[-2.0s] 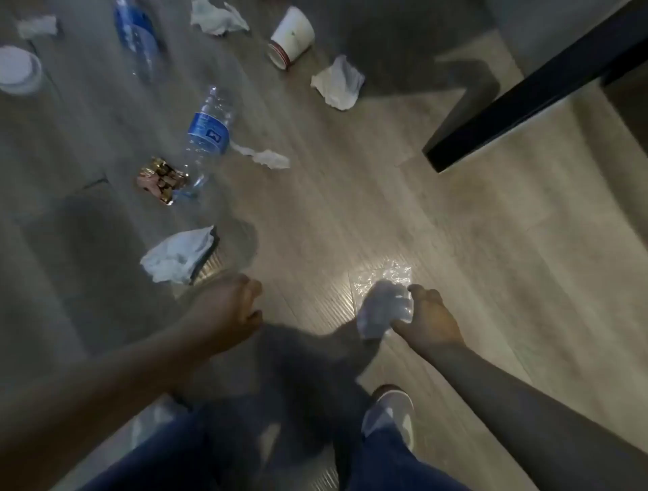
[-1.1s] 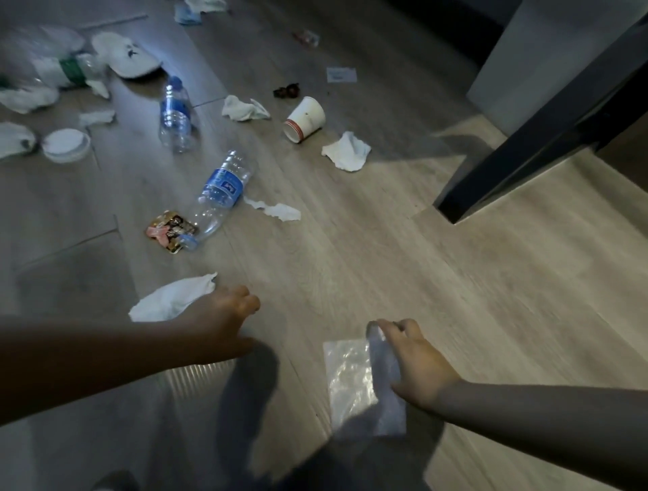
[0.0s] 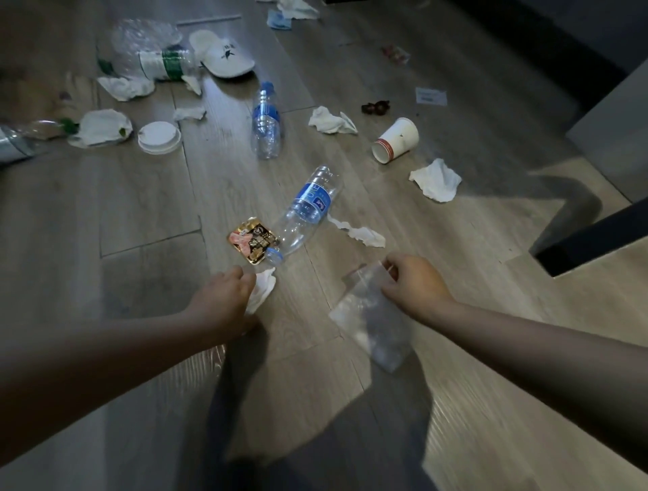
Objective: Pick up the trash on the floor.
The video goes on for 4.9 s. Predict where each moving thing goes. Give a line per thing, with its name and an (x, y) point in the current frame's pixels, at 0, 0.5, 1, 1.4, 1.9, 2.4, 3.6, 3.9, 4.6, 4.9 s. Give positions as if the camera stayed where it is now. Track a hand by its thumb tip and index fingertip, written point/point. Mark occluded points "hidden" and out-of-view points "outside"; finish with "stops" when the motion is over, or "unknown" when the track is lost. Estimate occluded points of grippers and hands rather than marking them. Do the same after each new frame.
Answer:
clear plastic bag: (373, 318) (343, 259) (342, 255) (351, 271) (274, 328) (269, 351) (262, 359) (258, 355) (260, 365) (275, 350)
large white tissue: (261, 289) (225, 247) (245, 222) (243, 236) (230, 277) (198, 300) (249, 297) (260, 296) (259, 291) (260, 273)
gold and brown snack wrapper: (253, 240) (253, 240) (264, 242) (264, 243) (248, 287) (240, 271) (264, 282) (264, 280) (268, 290) (267, 265)
torn strip of white tissue: (361, 234) (361, 234) (350, 225) (355, 241) (339, 270) (321, 303) (290, 327) (281, 319) (281, 317) (289, 297)
clear water bottle with blue label: (307, 211) (307, 211) (307, 211) (307, 211) (307, 211) (307, 211) (307, 211) (307, 211) (356, 238) (370, 248)
left hand: (262, 316)/(257, 277) (240, 268)/(224, 236) (271, 234)/(239, 210) (255, 252)/(248, 212) (245, 296)/(233, 276) (304, 328)/(272, 271) (285, 314)/(258, 283) (277, 313)/(254, 271) (279, 312)/(261, 280) (285, 289)/(259, 261)
right hand: (383, 278)/(380, 277) (342, 257)/(362, 215) (346, 256)/(355, 222) (360, 268)/(358, 261) (293, 331)/(293, 326) (355, 292)/(350, 284) (370, 294)/(359, 285) (326, 264)/(322, 217) (337, 263)/(362, 200) (351, 273)/(372, 214)

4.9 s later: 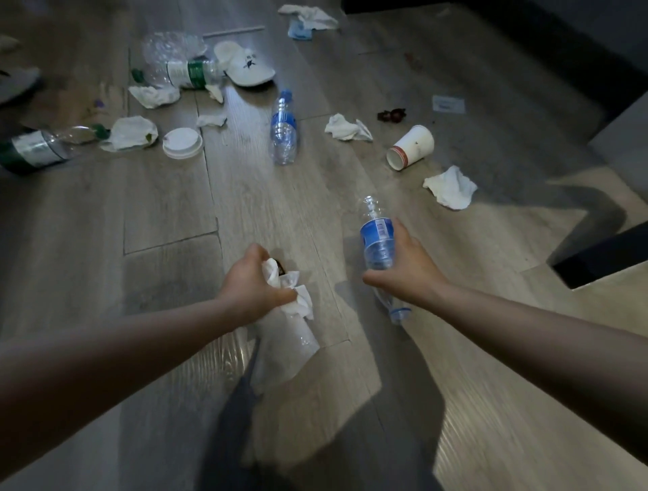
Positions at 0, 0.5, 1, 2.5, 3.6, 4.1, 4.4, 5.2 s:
clear plastic bag: (283, 349) (322, 270) hidden hidden hidden hidden hidden hidden
large white tissue: (272, 273) (314, 170) hidden hidden hidden hidden hidden hidden
gold and brown snack wrapper: (279, 267) (322, 155) hidden hidden hidden hidden hidden hidden
torn strip of white tissue: (300, 300) (361, 181) hidden hidden hidden hidden hidden hidden
clear water bottle with blue label: (381, 253) (505, 148) hidden hidden hidden hidden hidden hidden
left hand: (296, 291)/(272, 262) (353, 167)/(320, 130) unknown
right hand: (361, 277)/(384, 220) (479, 171)/(512, 101) unknown

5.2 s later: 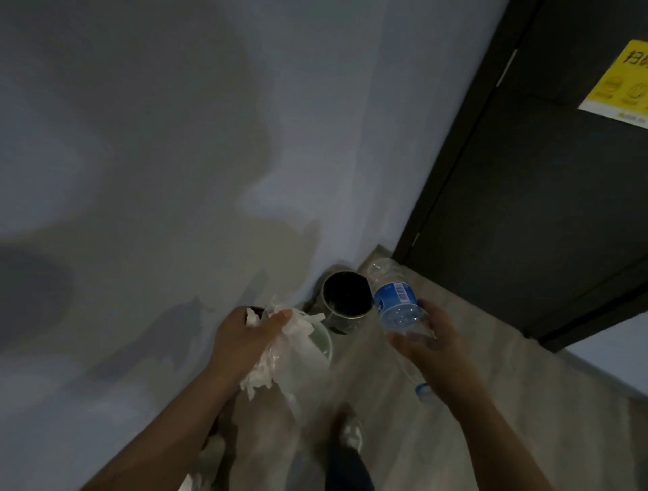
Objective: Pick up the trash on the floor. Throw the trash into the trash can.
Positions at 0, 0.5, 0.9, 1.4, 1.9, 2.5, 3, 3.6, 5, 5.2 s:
clear plastic bag: (300, 373) (316, 331) (316, 339) (318, 325) (309, 346) (309, 346) (309, 346) hidden hidden hidden
large white tissue: (260, 373) (298, 317) (301, 324) (313, 323) hidden hidden (330, 264) hidden hidden hidden
gold and brown snack wrapper: (256, 312) (289, 280) (295, 295) hidden hidden hidden (322, 260) hidden hidden hidden
clear water bottle with blue label: (401, 316) (385, 275) (371, 292) (371, 309) (362, 299) (346, 287) (346, 287) hidden hidden hidden
left hand: (284, 307)/(279, 329) (308, 271)/(297, 285) (309, 286)/(292, 293) (306, 302)/(290, 306) (307, 309)/(303, 310) (308, 280)/(303, 278) (304, 211)/(295, 203) outside unknown
right hand: (390, 334)/(413, 297) (383, 269)/(392, 249) (365, 280)/(373, 265) (361, 296)/(371, 283) (352, 289)/(362, 284) (354, 272)/(355, 272) (337, 199)/(331, 189) (91, 188)/(9, 149) unknown

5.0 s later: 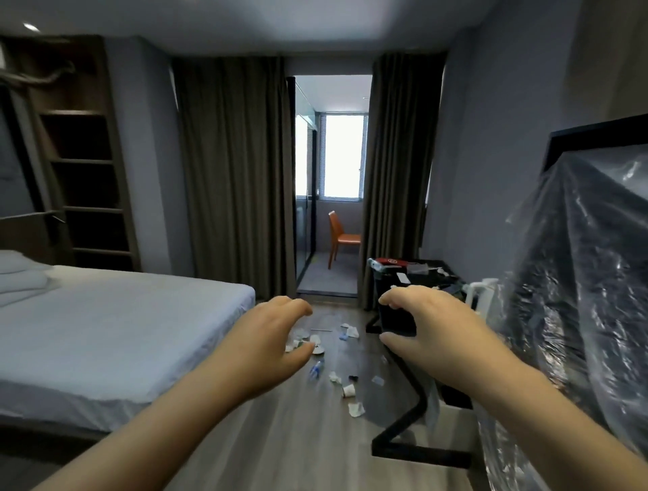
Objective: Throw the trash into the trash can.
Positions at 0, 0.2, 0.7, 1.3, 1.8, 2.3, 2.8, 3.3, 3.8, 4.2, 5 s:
left hand: (319, 339)/(320, 306) (306, 310)/(306, 286) (284, 275)/(284, 265) (306, 264)/(305, 261) (299, 268)/(300, 265) (307, 272)/(308, 271) (329, 294)/(330, 293) (333, 337)/(335, 337) (342, 363)/(346, 361) (344, 365)/(347, 362) (346, 369)/(349, 368)
right hand: (376, 330)/(373, 292) (351, 308)/(348, 282) (319, 279)/(317, 267) (331, 265)/(332, 258) (323, 271)/(325, 268) (331, 281)/(334, 281) (347, 303)/(350, 305) (347, 344)/(350, 345) (361, 370)/(363, 370) (366, 377)/(371, 376) (371, 383)/(378, 378)

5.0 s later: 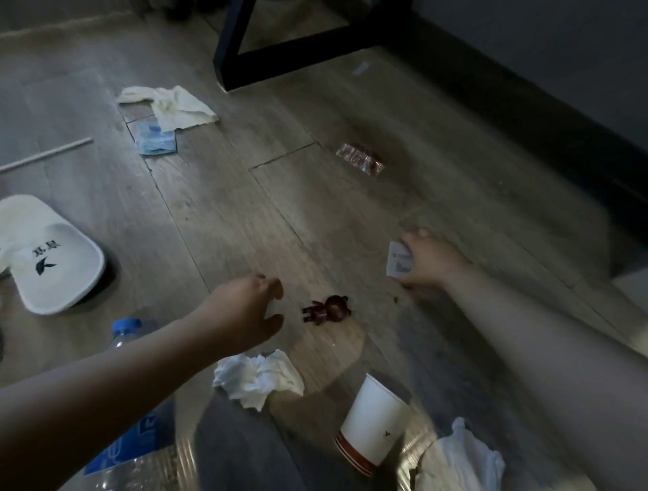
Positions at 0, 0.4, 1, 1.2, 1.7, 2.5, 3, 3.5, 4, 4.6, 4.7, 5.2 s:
small flat white packet: (399, 260) (433, 317) (442, 354) (446, 372) (461, 434) (278, 374) (210, 395) (114, 478) outside outside outside outside
crumpled white tissue: (461, 461) (461, 461) (461, 461) (440, 484) (458, 431) (330, 327) (308, 314) hidden hidden hidden hidden hidden
stained crumpled white tissue: (257, 377) (257, 377) (257, 377) (257, 377) (257, 377) (257, 377) (257, 377) (257, 377) (238, 375) (248, 328) (247, 311) (243, 318)
left hand: (286, 310)/(288, 286) (284, 342)/(292, 313) (302, 375)/(306, 343) (294, 381)/(299, 348) (273, 377)/(278, 344) (195, 375)/(202, 347) (184, 378)/(191, 353) (167, 376)/(172, 350) (152, 381)/(158, 353) (162, 374)/(166, 346) (162, 371)/(169, 342) (164, 367)/(169, 341)
right hand: (397, 278)/(402, 241) (424, 311)/(431, 309) (443, 467)/(462, 385) (430, 483)/(459, 428) (448, 391)/(453, 359) (323, 320)/(331, 277) (307, 332)/(303, 321) (240, 402)/(266, 323) (227, 407)/(247, 343) (239, 360)/(255, 324) (238, 345)/(261, 304) (243, 352)/(260, 306)

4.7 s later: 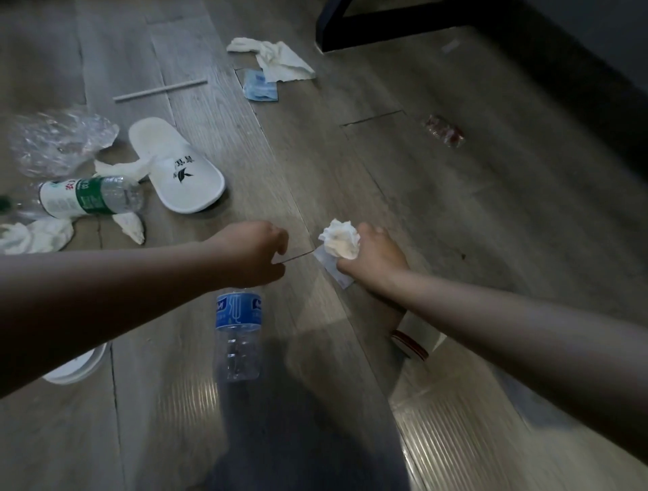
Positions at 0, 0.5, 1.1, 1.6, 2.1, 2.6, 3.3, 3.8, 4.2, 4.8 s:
small flat white packet: (332, 268) (363, 276) (412, 289) (482, 339) hidden hidden hidden hidden hidden hidden
crumpled white tissue: hidden hidden (440, 325) (499, 384) (446, 362) hidden hidden hidden hidden hidden
small dark brown figure: hidden hidden hidden hidden hidden hidden (449, 263) (418, 262) (404, 265) hidden
stained crumpled white tissue: (340, 239) (332, 248) (423, 252) (493, 301) (438, 286) (415, 285) (425, 274) (401, 282) (391, 287) (411, 260)
white paper cup with red stripe: (417, 334) (417, 334) (417, 334) (417, 334) (418, 323) (411, 321) (414, 309) (380, 317) (368, 320) (382, 281)
clear water bottle with blue label: (239, 309) (239, 309) (239, 309) (239, 309) (239, 309) (239, 309) (239, 309) (239, 309) (241, 304) (278, 254)
left hand: (286, 263)/(288, 245) (286, 261)/(287, 245) (297, 267)/(296, 251) (346, 285)/(348, 265) (326, 279)/(329, 261) (322, 279)/(324, 261) (307, 275)/(308, 267) (258, 292)/(232, 254) (262, 308)/(235, 283) (299, 256)/(280, 245)
right hand: (337, 260)/(355, 235) (332, 271)/(348, 239) (399, 281)/(412, 250) (471, 333)/(475, 311) (422, 310)/(446, 287) (390, 309)/(434, 275) (401, 310)/(444, 260) (369, 323)/(412, 251) (356, 328)/(398, 254) (369, 285)/(413, 226)

